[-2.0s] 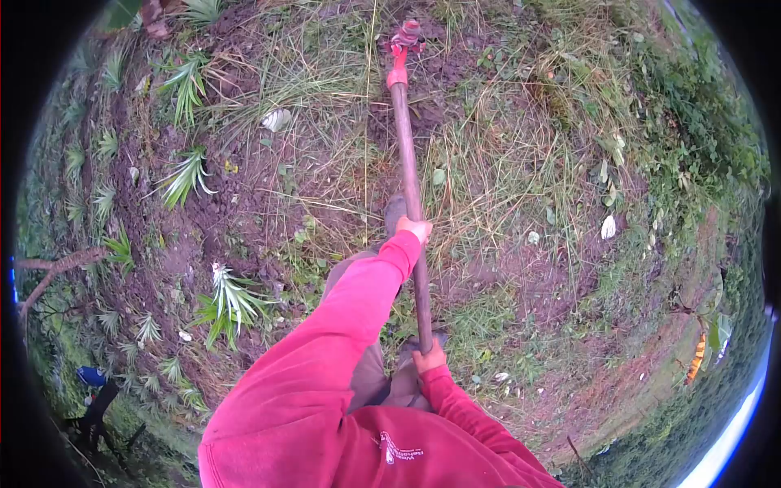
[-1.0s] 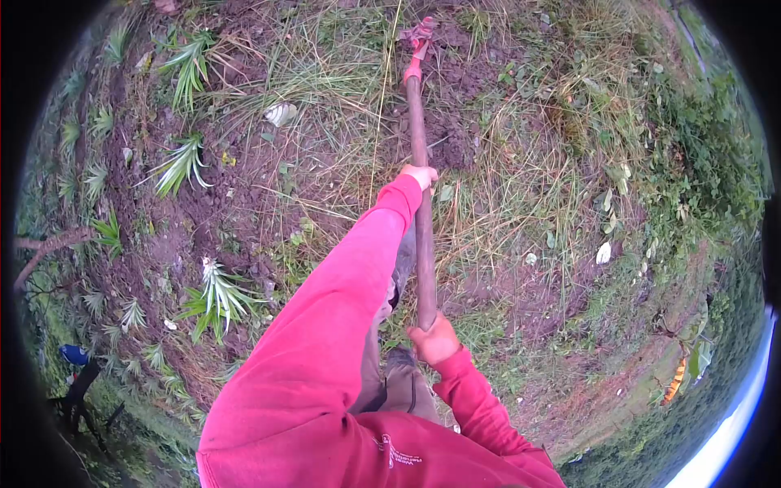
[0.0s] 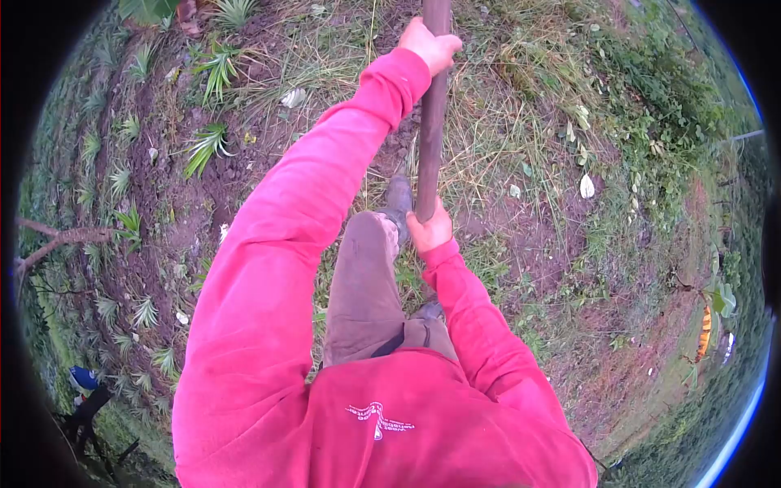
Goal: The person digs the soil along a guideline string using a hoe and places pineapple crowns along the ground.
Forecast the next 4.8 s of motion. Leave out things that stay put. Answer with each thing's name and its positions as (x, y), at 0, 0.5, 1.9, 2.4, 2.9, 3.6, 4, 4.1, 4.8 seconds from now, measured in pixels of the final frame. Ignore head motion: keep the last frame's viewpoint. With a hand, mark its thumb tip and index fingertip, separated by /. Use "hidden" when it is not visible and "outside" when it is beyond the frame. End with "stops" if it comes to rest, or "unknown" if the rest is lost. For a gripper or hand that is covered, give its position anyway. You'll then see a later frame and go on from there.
wooden-handled hoe with red head: (437, 17) (409, 208) hidden (402, 181) (400, 226) (396, 204) (393, 215) (393, 201) (393, 215)
left hand: (455, 45)/(439, 36) (419, 231)/(408, 227) unknown
right hand: (413, 214)/(424, 199) (420, 333)/(426, 325) unknown

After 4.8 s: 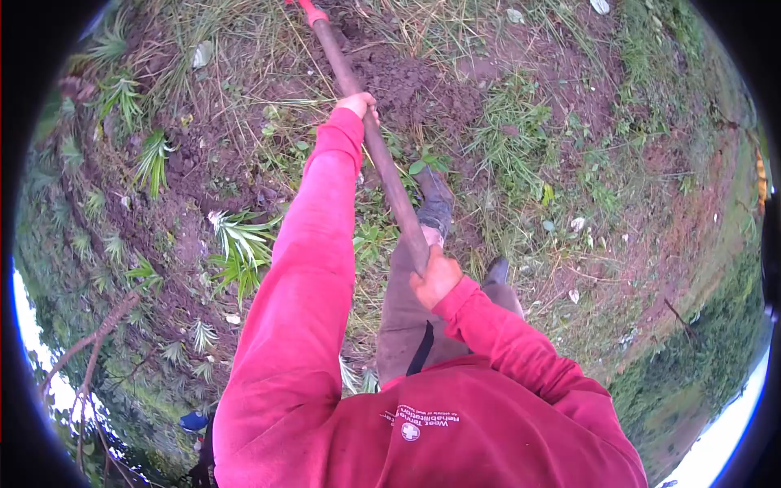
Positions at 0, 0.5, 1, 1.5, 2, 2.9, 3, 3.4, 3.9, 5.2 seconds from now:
wooden-handled hoe with red head: (349, 85) (380, 288) (411, 232) (419, 217) (435, 241) (431, 214) (428, 215) (433, 239) (392, 196) (438, 244)
left hand: (375, 102)/(374, 106) (487, 348)/(462, 329) unknown
right hand: (419, 275)/(436, 258) (491, 340)/(504, 325) unknown

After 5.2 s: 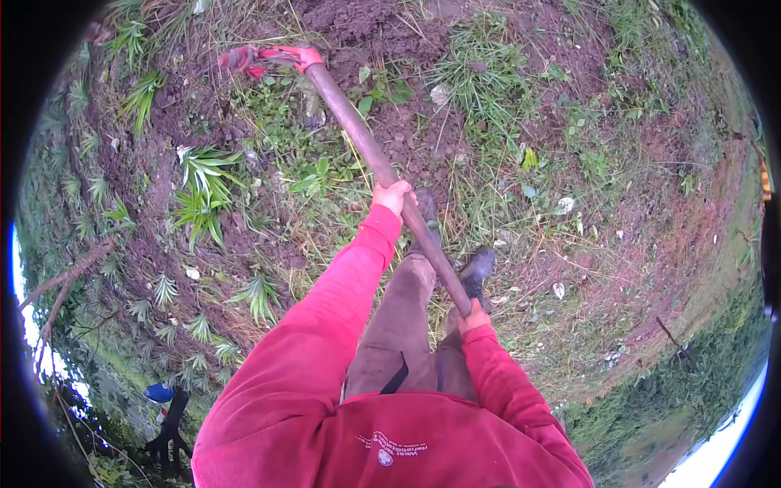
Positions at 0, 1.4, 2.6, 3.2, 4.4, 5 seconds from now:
wooden-handled hoe with red head: (373, 156) (403, 243) (380, 284) (419, 260) (389, 230) (417, 268)
left hand: (407, 186)/(401, 180) (399, 268)/(387, 252) (418, 327)/(405, 316) (430, 271)/(425, 268) (416, 261)/(407, 255) (429, 278)/(426, 274)
right hand: (458, 315)/(468, 307) (428, 329)/(430, 315) (441, 369)/(448, 359) (444, 364)/(451, 355) (437, 330)/(442, 320) (442, 368)/(452, 357)

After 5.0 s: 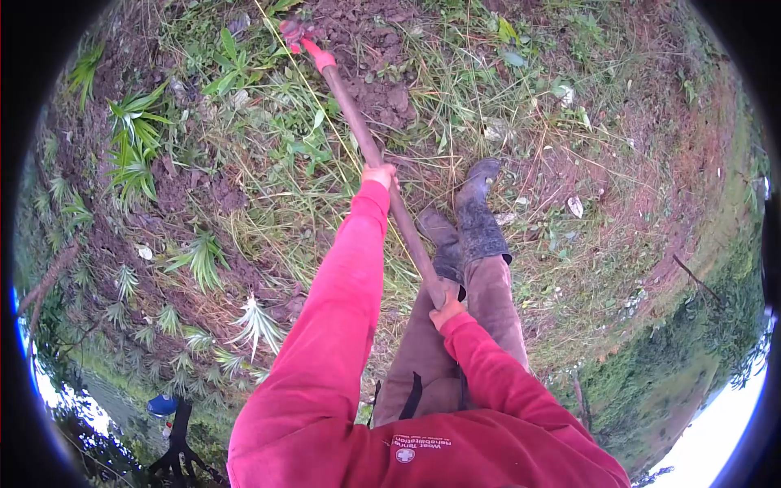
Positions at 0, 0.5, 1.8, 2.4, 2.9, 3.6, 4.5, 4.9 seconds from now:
wooden-handled hoe with red head: (367, 146) (286, 130) (403, 219) (468, 305) (475, 370) (440, 265) (454, 317) (449, 272)
left hand: (392, 164)/(386, 161) (348, 162)/(325, 148) (451, 250)/(440, 240) (497, 324)/(496, 321) (493, 440)/(484, 435) (457, 262)/(454, 262) (468, 342)/(453, 332) (466, 276)/(463, 275)
right hand: (434, 310)/(449, 290) (437, 297)/(445, 284) (481, 321)/(487, 313) (506, 355)/(513, 347) (476, 339)/(481, 327) (489, 374)/(497, 363) (475, 329)/(480, 320) (492, 367)/(501, 355)

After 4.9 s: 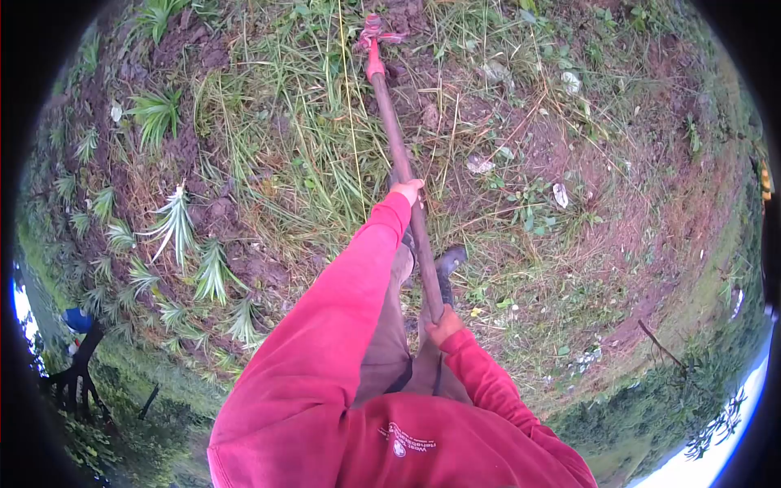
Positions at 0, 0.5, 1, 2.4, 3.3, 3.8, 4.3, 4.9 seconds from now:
wooden-handled hoe with red head: (400, 159) (390, 164) (343, 115) (361, 323) (419, 286) (390, 352) (412, 280) (409, 286)
left hand: (421, 180)/(417, 183) (409, 195)/(404, 189) (398, 165)/(382, 150) outside/(227, 457) (430, 294)/(427, 293) (431, 386)/(424, 375) (427, 290)/(417, 285) (422, 305)/(418, 301)
right hand: (426, 325)/(442, 313) (417, 341)/(429, 330) (422, 307)/(432, 296) (411, 337)/(424, 323) (441, 392)/(450, 380) (440, 381)/(451, 371) (434, 367)/(441, 358) (432, 388)/(440, 378)

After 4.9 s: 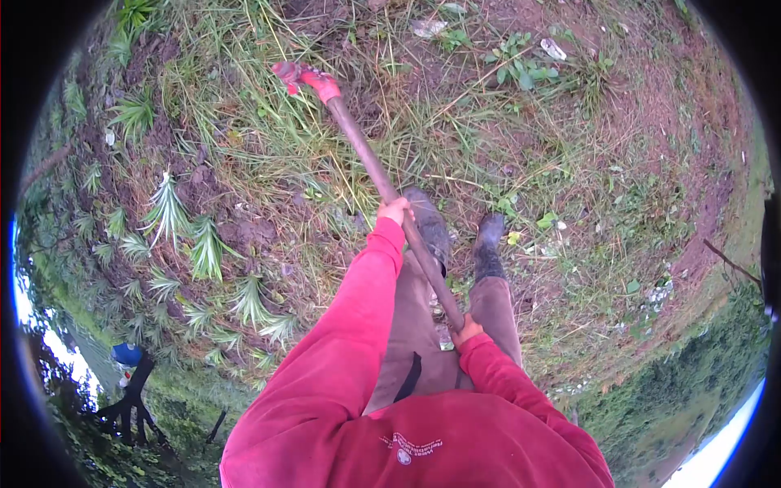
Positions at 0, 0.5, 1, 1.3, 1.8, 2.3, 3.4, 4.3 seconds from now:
wooden-handled hoe with red head: (377, 174) (179, 91) (368, 150) (375, 176) (187, 106) (347, 148) (375, 164) (393, 213)
left hand: (402, 198)/(397, 195) (234, 95)/(217, 88) (390, 162)/(387, 163) (399, 197)/(392, 194) (242, 106)/(225, 103) (371, 157)/(372, 161) (394, 177)/(385, 177) (431, 222)/(425, 222)
right hand: (452, 330)/(462, 315) (409, 239)/(417, 224) (441, 313)/(452, 298) (454, 330)/(464, 315) (399, 227)/(405, 210) (429, 316)/(444, 303) (448, 298)/(457, 284) (463, 342)/(475, 324)

